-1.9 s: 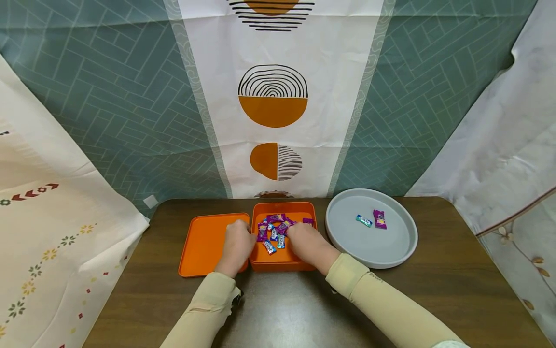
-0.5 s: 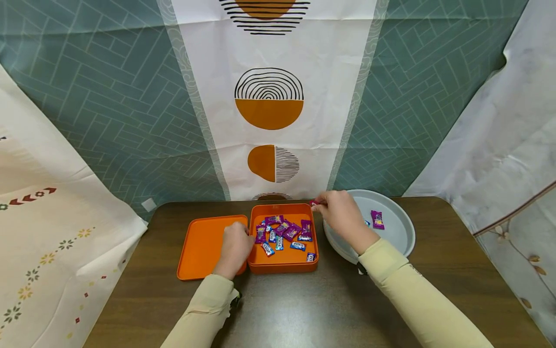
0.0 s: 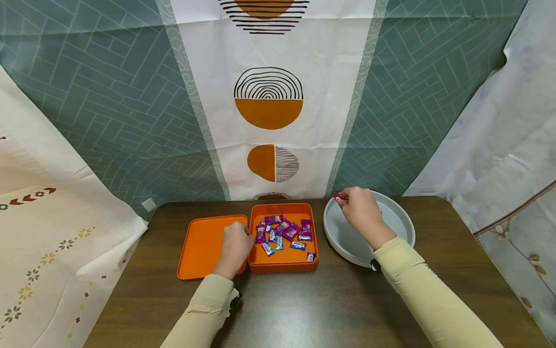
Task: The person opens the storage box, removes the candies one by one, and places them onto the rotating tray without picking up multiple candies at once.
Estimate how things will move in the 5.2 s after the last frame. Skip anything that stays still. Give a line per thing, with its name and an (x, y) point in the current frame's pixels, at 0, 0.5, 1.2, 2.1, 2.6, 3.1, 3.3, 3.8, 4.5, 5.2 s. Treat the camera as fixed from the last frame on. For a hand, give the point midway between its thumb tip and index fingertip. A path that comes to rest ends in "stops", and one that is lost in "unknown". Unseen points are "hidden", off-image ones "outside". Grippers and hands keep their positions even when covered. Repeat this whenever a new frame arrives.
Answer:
pink and white wrapped candy: (338, 200) (345, 208) (344, 220) (343, 226) stops
right hand: (336, 201) (345, 209) (344, 222) (347, 225) (337, 218) (309, 219) (299, 226) (293, 241) (290, 247) (288, 248)

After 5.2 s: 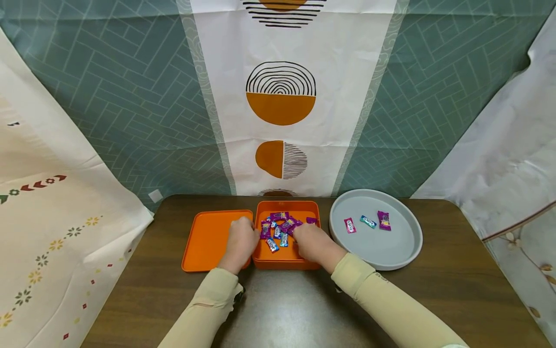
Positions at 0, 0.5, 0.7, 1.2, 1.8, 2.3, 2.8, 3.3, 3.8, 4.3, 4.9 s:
red, white and blue wrapped candy: hidden (303, 231) (307, 224) (329, 207) (351, 201) (357, 206) (361, 216) (360, 225) stops
right hand: (293, 245) (299, 235) (304, 225) (325, 209) (348, 204) (356, 210) (363, 219) (362, 227) (362, 228) (356, 221) (302, 222)

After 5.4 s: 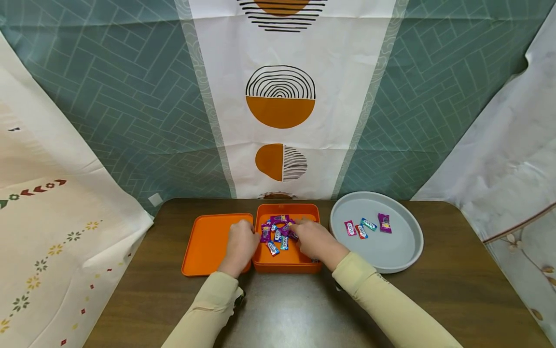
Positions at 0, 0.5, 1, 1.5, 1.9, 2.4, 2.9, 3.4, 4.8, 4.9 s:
purple wrapped candy: (294, 234) (294, 240) (292, 247) (293, 239) (299, 230) (317, 213) (337, 209) (344, 217) (345, 238) (346, 240)
right hand: (290, 237) (291, 243) (291, 248) (289, 242) (293, 234) (314, 218) (334, 215) (344, 221) (346, 240) (347, 240)

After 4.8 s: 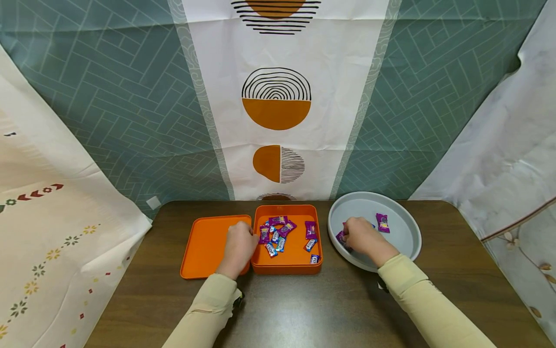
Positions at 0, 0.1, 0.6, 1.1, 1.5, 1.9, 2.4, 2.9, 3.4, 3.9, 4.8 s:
blue and white wrapped candy: (281, 246) (281, 246) (281, 246) (281, 246) (281, 246) (279, 248) (285, 247) (291, 251) (294, 243) (297, 235) (340, 217)
right hand: (344, 241) (345, 241) (347, 234) (314, 225) (283, 241) (276, 254) (282, 252) (288, 253) (285, 247) (291, 237) (336, 220)

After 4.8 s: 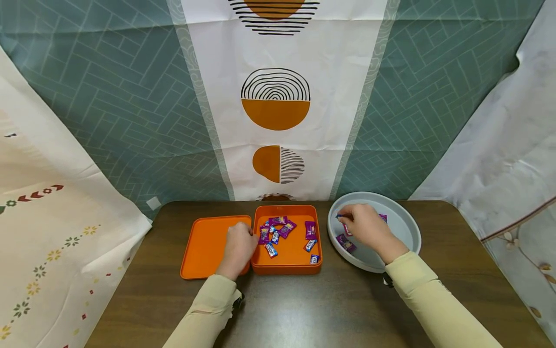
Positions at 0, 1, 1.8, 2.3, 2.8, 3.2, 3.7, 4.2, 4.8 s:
blue and white wrapped candy: (340, 217) (358, 236) (359, 244) stops
dark blue and white wrapped candy: (314, 260) (314, 260) (314, 260) (314, 260) (314, 260) (314, 260) hidden hidden (299, 257)
right hand: (335, 220) (355, 238) (355, 243) (353, 236) (326, 234) (303, 245) (296, 252) stops

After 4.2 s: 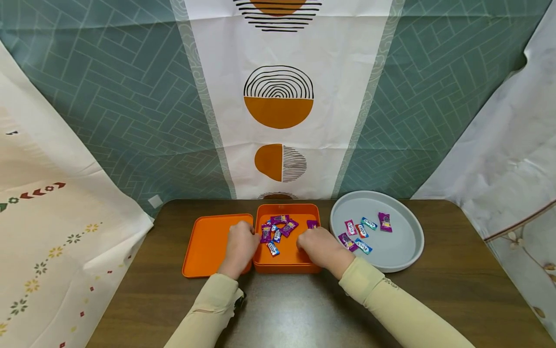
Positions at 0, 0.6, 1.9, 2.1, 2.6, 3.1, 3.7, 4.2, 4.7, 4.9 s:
dark blue and white wrapped candy: hidden (301, 256) (299, 232) (303, 229) (315, 218) (341, 211) (371, 220) (379, 235) (377, 239) (375, 238)
right hand: (299, 253) (298, 253) (296, 236) (300, 231) (312, 219) (339, 213) (372, 223) (379, 237) stops

